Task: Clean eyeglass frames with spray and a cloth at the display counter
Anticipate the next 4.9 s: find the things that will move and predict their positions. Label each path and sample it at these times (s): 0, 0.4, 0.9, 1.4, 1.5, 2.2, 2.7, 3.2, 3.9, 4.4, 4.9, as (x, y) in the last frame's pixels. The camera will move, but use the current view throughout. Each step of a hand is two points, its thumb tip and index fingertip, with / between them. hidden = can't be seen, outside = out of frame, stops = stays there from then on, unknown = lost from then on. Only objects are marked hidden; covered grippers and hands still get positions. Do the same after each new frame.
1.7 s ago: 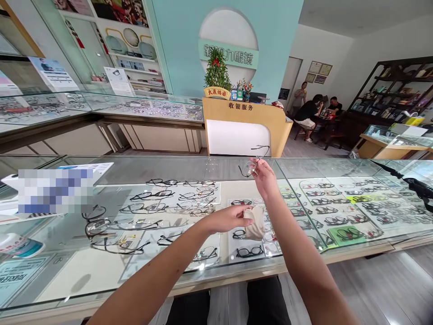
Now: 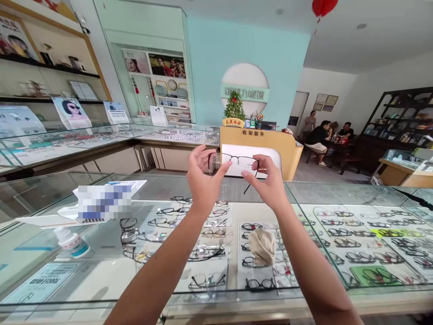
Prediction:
black half-rim eyeglasses: (234, 163) (239, 158) (240, 156) (245, 156) (245, 157) (242, 157) (240, 155) stops
left hand: (229, 162)/(207, 147) (236, 159)/(203, 139) (237, 160)/(210, 143) (236, 160)/(221, 147) (236, 160)/(222, 148) (235, 161)/(217, 150) (234, 161)/(214, 149) (234, 161)/(213, 149) (232, 159)/(216, 147) stops
right hand: (243, 174)/(252, 159) (247, 167)/(257, 152) (247, 164)/(258, 154) (250, 163)/(262, 153) (250, 163)/(262, 153) (251, 161)/(264, 149) (251, 162)/(266, 153) stops

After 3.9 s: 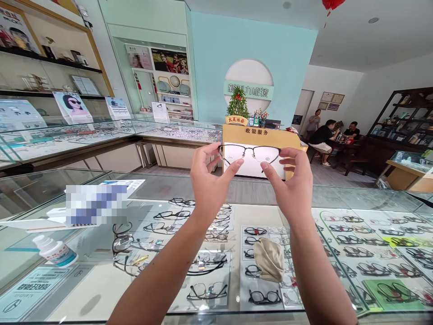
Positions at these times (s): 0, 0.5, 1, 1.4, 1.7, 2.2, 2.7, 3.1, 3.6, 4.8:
black half-rim eyeglasses: (250, 153) (249, 153) (250, 153) (249, 154) (250, 154) (249, 154) (250, 151) (249, 151) (253, 155) (251, 163)
left hand: (240, 160)/(222, 146) (241, 160)/(221, 144) (242, 160)/(223, 145) (243, 161)/(221, 144) (244, 162)/(222, 143) (246, 164)/(222, 141) (244, 161)/(222, 141) (243, 161)/(222, 141) (247, 163)/(225, 141) (255, 176)/(244, 147)
right hand: (263, 162)/(279, 154) (263, 164)/(278, 153) (264, 165)/(279, 154) (263, 165)/(277, 155) (263, 166)/(277, 152) (263, 168)/(273, 152) (263, 165)/(274, 148) (268, 162)/(273, 150) (282, 153)/(272, 154) (261, 170)/(259, 174)

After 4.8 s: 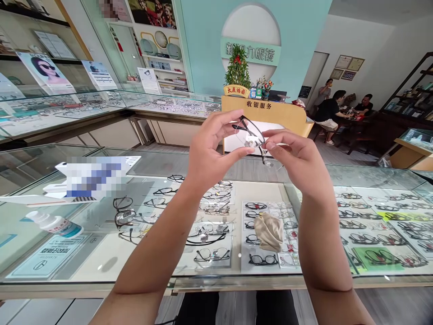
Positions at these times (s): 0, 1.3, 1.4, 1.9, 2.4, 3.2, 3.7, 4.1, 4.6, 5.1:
black half-rim eyeglasses: (254, 135) (243, 132) (238, 145) hidden hidden hidden hidden hidden hidden hidden
clear thin-framed eyeglasses: hidden hidden hidden hidden hidden hidden hidden hidden (242, 171) (251, 185)
left hand: (259, 152)/(246, 114) (250, 141)/(243, 151) (242, 149)/(237, 157) (211, 211)/(210, 212) (206, 218)/(206, 218) (210, 207)/(212, 207) (213, 206)/(214, 206) (211, 207)/(211, 207) (243, 176)/(238, 178) (252, 186)/(249, 188)
right hand: (265, 145)/(263, 150) (247, 152)/(240, 146) (246, 159)/(242, 161) (268, 185)/(281, 195) (267, 185)/(280, 194) (265, 185)/(280, 195) (263, 186)/(278, 194) (262, 186)/(277, 195) (255, 186)/(257, 191) (252, 186)/(254, 187)

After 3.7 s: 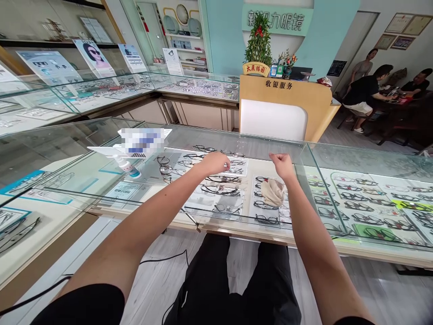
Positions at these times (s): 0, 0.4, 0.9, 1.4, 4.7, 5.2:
clear thin-framed eyeglasses: hidden hidden (251, 137) (258, 151) (256, 152) (255, 148)
left hand: (226, 169)/(228, 170) (225, 168)/(225, 170) (252, 140)/(248, 144) (259, 151)/(256, 154) (255, 152)/(252, 156) (253, 150)/(251, 152)
right hand: (270, 154)/(282, 162) (268, 154)/(281, 163) (261, 151)/(264, 157) (259, 150)/(261, 154) (260, 150)/(262, 155) (258, 152)/(261, 159)

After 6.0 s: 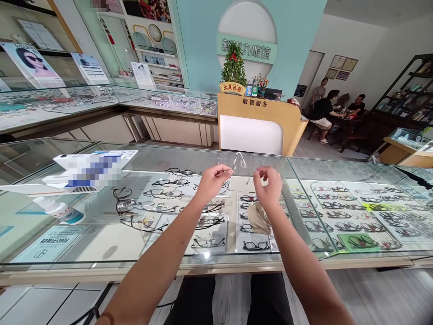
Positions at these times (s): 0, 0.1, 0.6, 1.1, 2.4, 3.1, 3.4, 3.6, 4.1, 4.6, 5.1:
clear thin-framed eyeglasses: (235, 167) (238, 171) (241, 172) (242, 176) (259, 174) (256, 174) (248, 178) (245, 181) (244, 180) (254, 172) (256, 171)
white spray bottle: (60, 209) (60, 209) (60, 209) (60, 209) hidden (218, 171) (221, 177) (223, 181) (228, 182) (236, 184) (235, 183)
left hand: (234, 171)/(232, 176) (237, 173)/(234, 178) (239, 178)/(236, 183) (242, 179)/(240, 181) unknown
right hand: (255, 173)/(254, 173) (244, 179)/(239, 181) (253, 175)/(253, 164) (235, 184)/(231, 184) (252, 177)/(247, 179) (250, 175)/(245, 182) (244, 180)/(240, 188) (242, 182)/(237, 190) (242, 181)/(237, 190) (254, 172)/(249, 179) (257, 171)/(251, 176)

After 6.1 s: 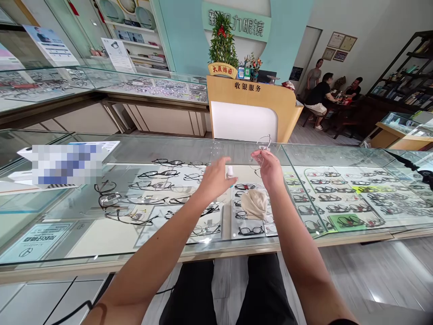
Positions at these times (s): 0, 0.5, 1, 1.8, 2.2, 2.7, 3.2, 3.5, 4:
clear thin-framed eyeglasses: (262, 151) (265, 151) (265, 151) (267, 149) (267, 151) (262, 152) (241, 165) (237, 168) (238, 171)
beige cleaning cloth: (255, 203) (258, 203) (255, 199) (244, 182) (238, 190) (231, 175) (224, 173) (226, 178) (230, 168)
left hand: (235, 177)/(231, 165) (255, 219)/(252, 214) (253, 192)/(256, 189) (244, 175)/(245, 171) (242, 183)/(235, 183) (227, 159)/(220, 168) (228, 161)/(225, 163) (231, 163)/(233, 166) (232, 162)/(215, 179)
right hand: (262, 151)/(256, 156) (263, 149)/(257, 153) (265, 148)/(259, 153) (267, 150)/(261, 154) (267, 151)/(262, 154) (263, 152)/(257, 157) (245, 171)/(241, 180) (239, 178)/(237, 188) (239, 177)/(237, 185)

